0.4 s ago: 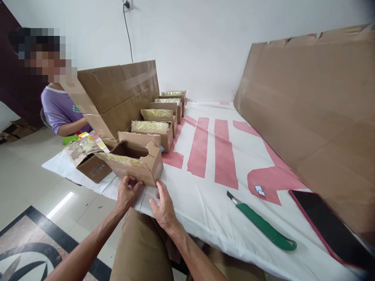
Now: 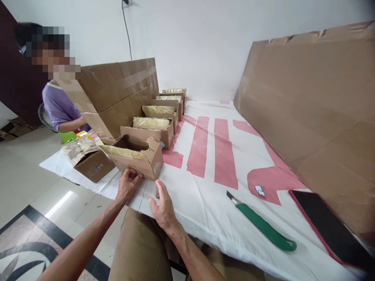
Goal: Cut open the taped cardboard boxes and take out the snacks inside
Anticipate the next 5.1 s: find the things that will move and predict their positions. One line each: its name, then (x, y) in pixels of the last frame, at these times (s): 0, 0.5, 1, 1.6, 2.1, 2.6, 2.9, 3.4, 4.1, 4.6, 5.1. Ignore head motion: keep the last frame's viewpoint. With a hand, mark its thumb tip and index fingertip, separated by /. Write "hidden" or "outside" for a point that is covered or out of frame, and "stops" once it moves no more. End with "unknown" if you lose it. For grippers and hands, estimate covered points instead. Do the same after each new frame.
open cardboard box with taped flap: (134, 156) (135, 153) (135, 153) (136, 152) (139, 147) (144, 141) (146, 139) (150, 134) stops
cardboard box with torn corrugated top: (89, 158) (89, 158) (89, 158) (89, 158) (89, 158) (89, 158) (89, 158) (89, 158) (89, 158) (89, 158) (116, 167)
left hand: (141, 174)/(135, 175) (142, 172)/(136, 173) (140, 172)/(136, 173) (141, 171)/(136, 172) (144, 165)/(138, 166) (148, 159)/(143, 159) (150, 155)/(145, 156) (154, 150)/(150, 151) (145, 181)/(147, 177) (64, 146)/(60, 145) (78, 166)/(82, 169)
right hand: (152, 200)/(154, 180) (153, 199)/(154, 180) (154, 199)/(153, 181) (154, 197)/(154, 181) (154, 198)/(154, 182) (154, 198)/(154, 183) (154, 199)/(154, 183) (154, 199)/(154, 183) (153, 195)/(151, 186) (115, 185)/(113, 172) (123, 180)/(129, 163)

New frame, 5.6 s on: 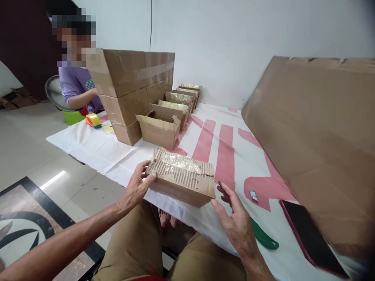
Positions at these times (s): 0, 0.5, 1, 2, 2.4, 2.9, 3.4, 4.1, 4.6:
cardboard box with torn corrugated top: (182, 178) (195, 185) (189, 183) (197, 186) (193, 186) stops
green utility knife: (264, 237) (264, 237) (240, 212) (249, 194) (199, 174) (191, 173) (189, 174) (199, 176) hidden
left hand: (154, 173)/(151, 162) (166, 182)/(161, 170) (168, 178)/(160, 168) (168, 171)/(168, 159) (167, 172)/(167, 158) (164, 177)/(170, 163) (164, 178)/(170, 165) (163, 178)/(171, 169) (163, 178)/(171, 168)
right hand: (212, 197)/(217, 183) (225, 204)/(228, 189) (245, 222)/(241, 213) (249, 196)/(245, 191) (205, 178)/(198, 172) (197, 174)/(194, 174) (200, 177)/(200, 179) (207, 180)/(206, 184) unknown

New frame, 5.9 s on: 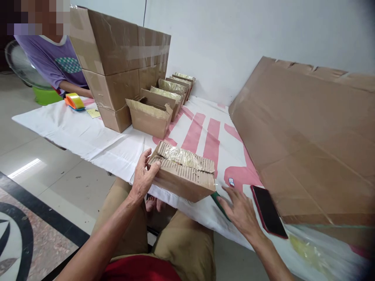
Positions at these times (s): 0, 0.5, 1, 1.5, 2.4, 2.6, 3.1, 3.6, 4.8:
left hand: (159, 161)/(151, 149) (158, 162)/(149, 149) (159, 160)/(153, 146) (178, 141)/(175, 138) (179, 139)/(177, 139) (178, 140)/(176, 139) (184, 138)/(181, 139) (185, 141)/(186, 133) (183, 137)/(183, 140)
right hand: (220, 194)/(220, 186) (210, 170)/(204, 170) (219, 150)/(218, 159) (224, 144)/(219, 156) (193, 144)/(188, 143) (192, 141)/(189, 144) (196, 139)/(190, 137) (192, 140)/(186, 143) (198, 142)/(198, 147)

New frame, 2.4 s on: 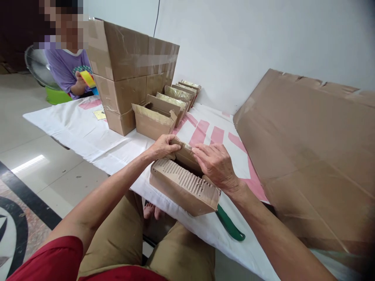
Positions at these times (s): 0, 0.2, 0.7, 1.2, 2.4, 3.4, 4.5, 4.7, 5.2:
left hand: (182, 147)/(180, 146) (181, 148)/(179, 147) (188, 147)/(185, 147) (189, 149)/(190, 141) (187, 145)/(187, 148) (169, 198)/(172, 200) (180, 173)/(184, 166) (180, 175)/(181, 167) (160, 161)/(160, 157)
right hand: (197, 153)/(192, 152) (196, 150)/(193, 153) (200, 148)/(194, 146) (195, 149)/(190, 151) (202, 151)/(202, 156) (204, 161)/(197, 160) (207, 192)/(208, 191) (205, 189)/(210, 194) (225, 194)/(227, 201)

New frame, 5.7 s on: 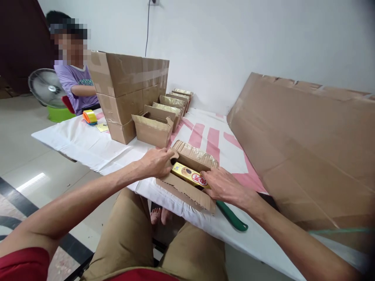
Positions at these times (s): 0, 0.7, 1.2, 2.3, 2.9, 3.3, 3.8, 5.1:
cardboard box with torn corrugated top: (187, 179) (185, 183) (189, 179) (189, 179) (189, 179) (189, 179) (189, 179) (170, 168)
yellow snack box: (189, 175) (200, 157) (209, 152) (165, 99) (145, 140) (146, 138) stops
left hand: (168, 166)/(173, 156) (160, 172)/(157, 159) (172, 155)/(173, 140) (121, 123)/(119, 112) (149, 149)/(144, 141) (152, 148)/(149, 141) (150, 165)/(152, 153) (146, 169)/(143, 164)
right hand: (207, 186)/(206, 182) (218, 165)/(216, 156) (248, 143)/(245, 122) (185, 117)/(199, 96) (154, 142)/(156, 137) (157, 141)/(160, 138) (208, 135)/(206, 131) (188, 194)/(197, 162)

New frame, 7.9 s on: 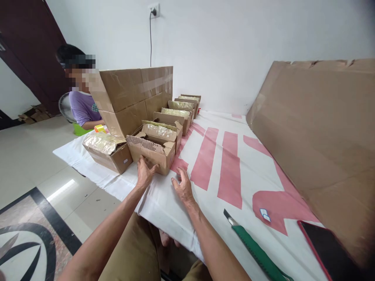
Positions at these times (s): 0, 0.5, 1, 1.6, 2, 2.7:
cardboard box with torn corrugated top: (153, 149) (158, 143) stops
cardboard box sealed with yellowish tape: (107, 151) (107, 151) (107, 151) (111, 150) (117, 163) (177, 200)
right hand: (173, 178)/(174, 167) (174, 179)/(175, 167) (174, 176)/(174, 170) (120, 167)/(123, 152) (131, 178)/(135, 162) (218, 229)/(209, 214)

